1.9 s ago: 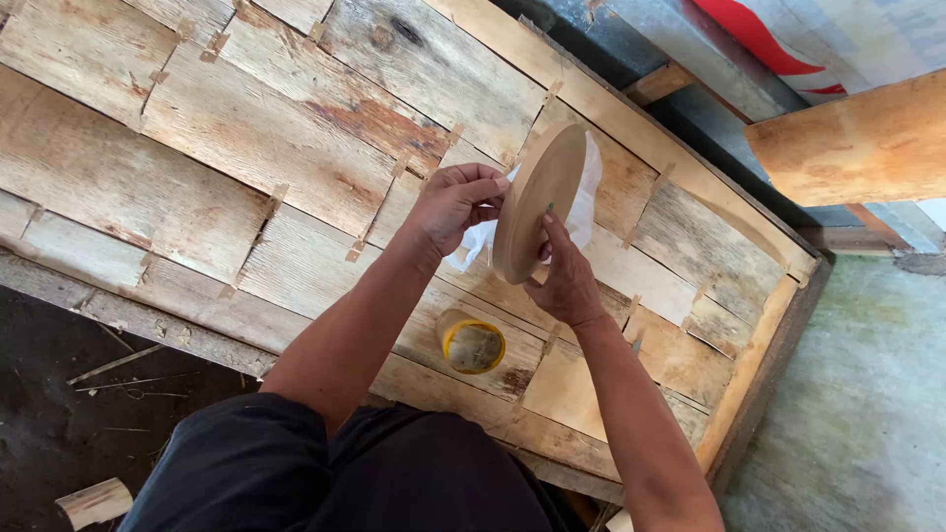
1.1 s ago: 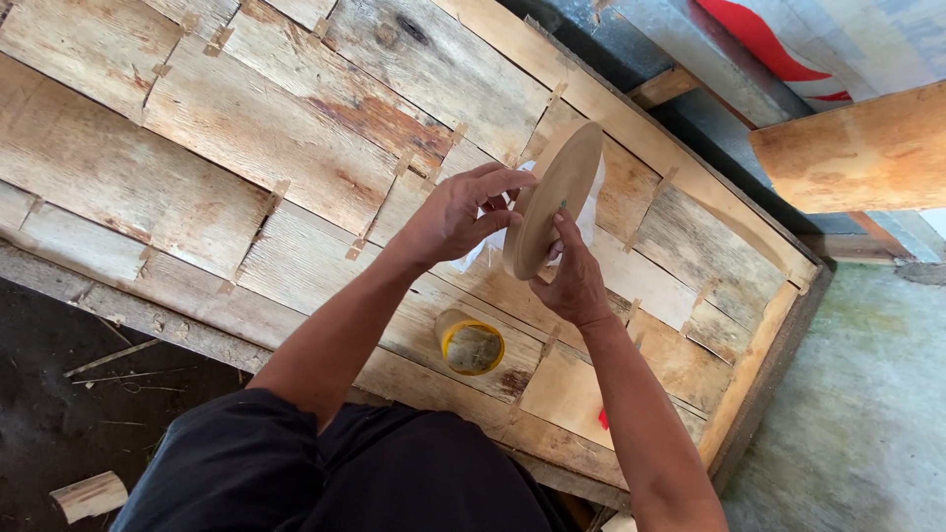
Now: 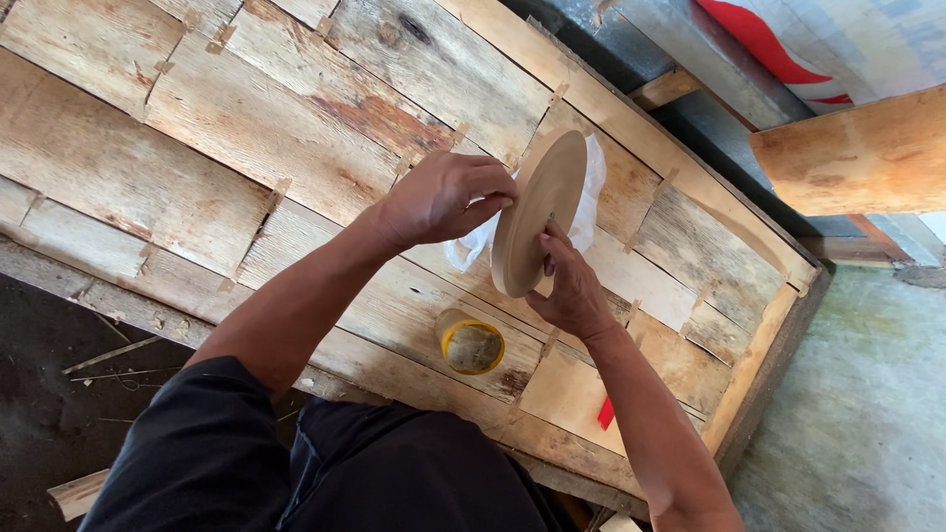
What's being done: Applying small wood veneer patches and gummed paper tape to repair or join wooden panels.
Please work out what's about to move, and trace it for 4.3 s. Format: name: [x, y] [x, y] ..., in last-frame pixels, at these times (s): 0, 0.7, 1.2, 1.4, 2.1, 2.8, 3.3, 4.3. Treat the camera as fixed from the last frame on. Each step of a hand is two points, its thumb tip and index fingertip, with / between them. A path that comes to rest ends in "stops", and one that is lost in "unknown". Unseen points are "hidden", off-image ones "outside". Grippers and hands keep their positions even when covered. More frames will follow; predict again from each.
large roll of brown gummed paper tape: [541, 213] [549, 213] [562, 174] [549, 180] [535, 194] [542, 204] [520, 180] [546, 205]
strip of perforated brown paper tape: hidden hidden hidden hidden hidden hidden [452, 52] [333, 160]
left hand: [508, 203]/[506, 197] [502, 191]/[493, 185] [534, 175]/[538, 163] [535, 174]/[543, 153] [527, 180]/[540, 173] [537, 201]/[542, 184] [489, 69]/[507, 104] [418, 188]/[434, 174]
right hand: [526, 292]/[541, 243] [525, 290]/[548, 245] [517, 241]/[553, 208] [606, 199]/[637, 182] [577, 194]/[572, 181] [587, 151]/[603, 134] [574, 187]/[585, 172] [614, 192]/[613, 191]

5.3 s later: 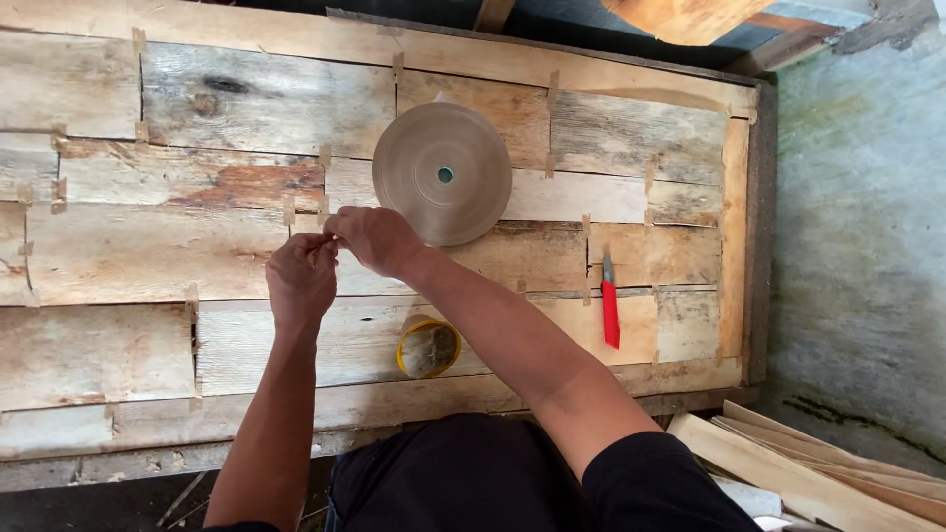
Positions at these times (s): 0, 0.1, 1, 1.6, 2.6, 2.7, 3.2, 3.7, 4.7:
strip of perforated brown paper tape: [325, 236] [327, 238] [308, 332] [427, 435] [442, 382] [441, 378] [524, 387] [431, 381] [510, 442]
left hand: [331, 241]/[332, 243] [331, 243]/[332, 245] [240, 301]/[238, 259] [302, 429]/[353, 375] [459, 381]/[405, 369] [456, 376]/[406, 367] [444, 376]/[403, 371] [466, 401]/[400, 379] [494, 451]/[484, 432]
right hand: [334, 244]/[333, 233] [333, 244]/[340, 238] [348, 318]/[337, 282] [471, 435]/[468, 437] [470, 396]/[476, 404] [470, 396]/[475, 402] [567, 425]/[569, 440] [469, 392]/[473, 402] [537, 441]/[543, 437]

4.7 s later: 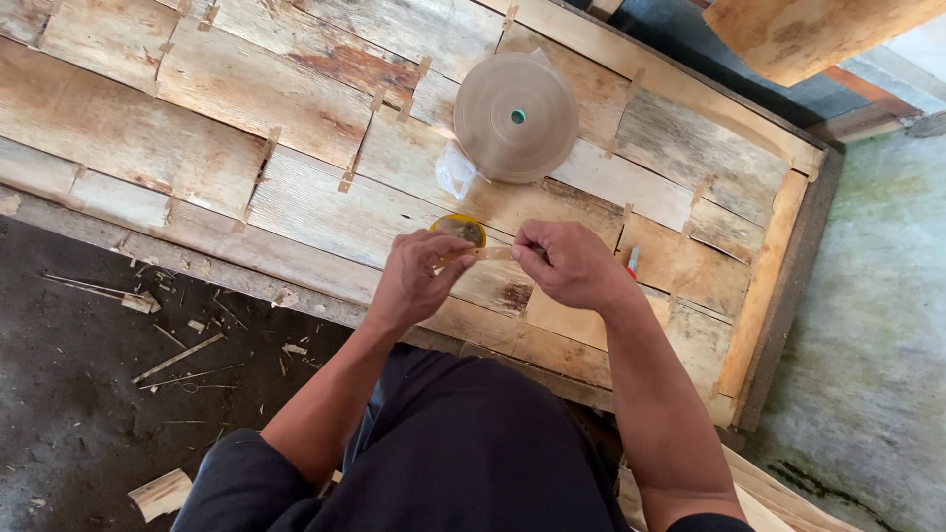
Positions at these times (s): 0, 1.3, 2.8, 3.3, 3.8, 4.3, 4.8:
strip of perforated brown paper tape: [492, 253] [428, 246] [715, 250] [773, 259] [773, 241] [722, 234] [679, 227]
left hand: [476, 256]/[473, 245] [400, 268]/[404, 273] [710, 242]/[708, 233] [783, 232]/[779, 224] [771, 205]/[768, 201] [708, 185]/[710, 186] [664, 205]/[663, 203]
right hand: [516, 251]/[523, 258] [459, 211]/[493, 194] [721, 261]/[743, 244] [776, 267]/[793, 248] [763, 274]/[769, 256] [755, 287]/[747, 271] [754, 296]/[762, 280]

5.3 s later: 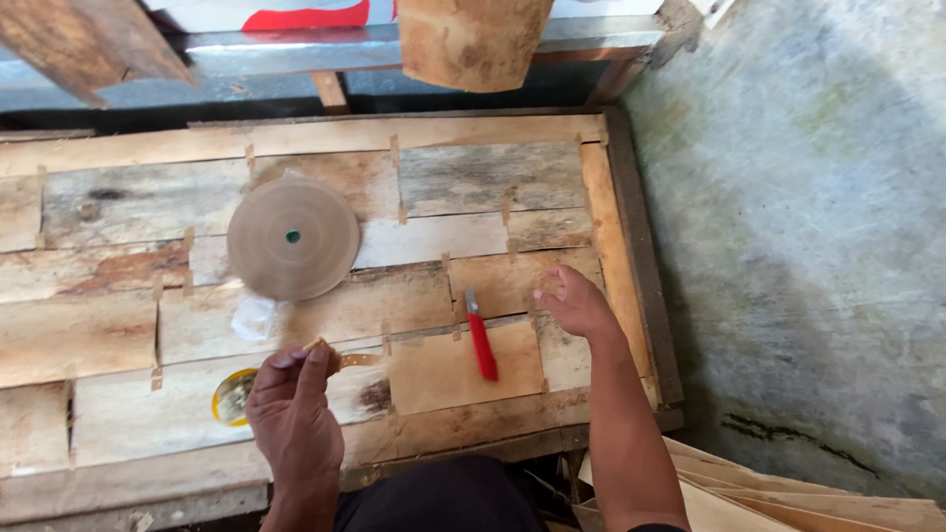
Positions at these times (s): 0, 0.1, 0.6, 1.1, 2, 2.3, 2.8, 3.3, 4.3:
strip of perforated brown paper tape: [349, 359] [350, 348] [363, 333] [383, 333] [387, 329] [388, 330] [396, 326] [420, 312] [578, 241]
left hand: [315, 354]/[309, 349] [317, 349]/[311, 345] [327, 329]/[323, 324] [352, 324]/[347, 318] [357, 325]/[353, 319] [361, 324]/[355, 320] [370, 321]/[364, 316] [396, 308]/[391, 302] [583, 230]/[580, 233]
right hand: [537, 294]/[550, 269] [546, 281]/[560, 257] [588, 250]/[597, 229] [583, 255]/[592, 232] [581, 256]/[588, 235] [581, 256]/[587, 235] [583, 256]/[586, 237] [585, 252]/[586, 234] [599, 165]/[601, 119]

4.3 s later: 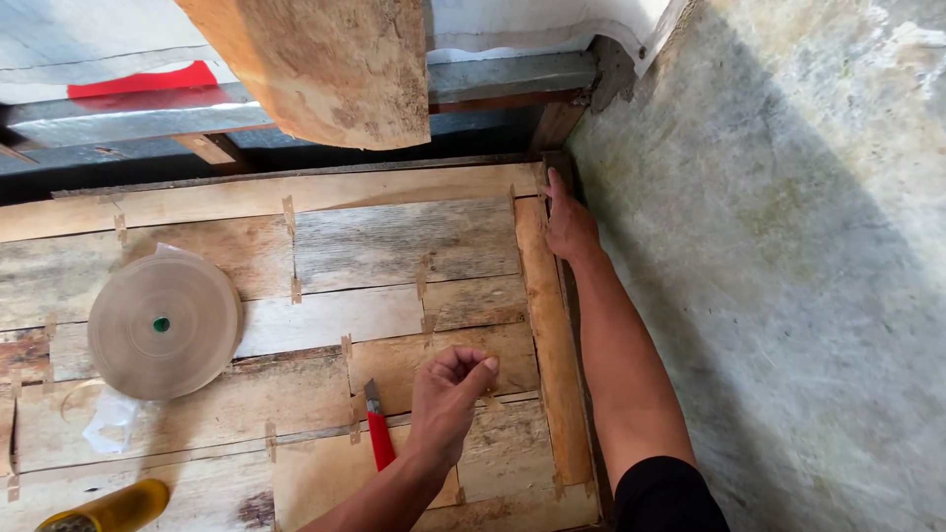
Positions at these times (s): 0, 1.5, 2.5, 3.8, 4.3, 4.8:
strip of perforated brown paper tape: [486, 378] [560, 230] [552, 206] [553, 209] [548, 215] [540, 231]
left hand: [493, 363]/[491, 364] [557, 220]/[555, 226] [551, 201]/[547, 217] [557, 199]/[551, 225] [550, 213]/[549, 218] [543, 223]/[540, 227]
right hand: [554, 226]/[554, 170] [563, 211]/[566, 209] [548, 187]/[552, 186] [556, 208]/[556, 192] [551, 210]/[554, 190] [550, 206]/[553, 185]

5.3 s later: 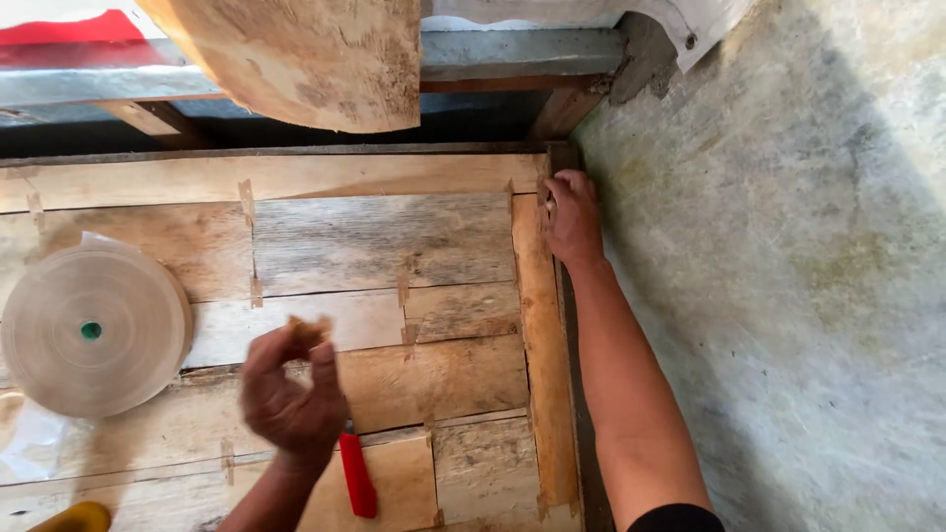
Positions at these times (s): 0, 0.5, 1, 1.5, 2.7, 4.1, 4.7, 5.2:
strip of perforated brown paper tape: [309, 330] [273, 401] [228, 409] [240, 417] [339, 466] [444, 407] [429, 238] [427, 235]
left hand: [323, 343]/[296, 331] [289, 410]/[261, 394] [245, 422]/[212, 408] [255, 431]/[226, 418] [328, 430]/[327, 418] [453, 375]/[451, 366] [428, 227]/[432, 234] [422, 214]/[427, 237]
right hand: [552, 207]/[548, 181] [516, 216]/[542, 182] [518, 217]/[546, 199] [501, 219]/[517, 186] [471, 294]/[499, 254] [446, 372]/[461, 375] [425, 216]/[429, 213] [419, 200]/[425, 199]

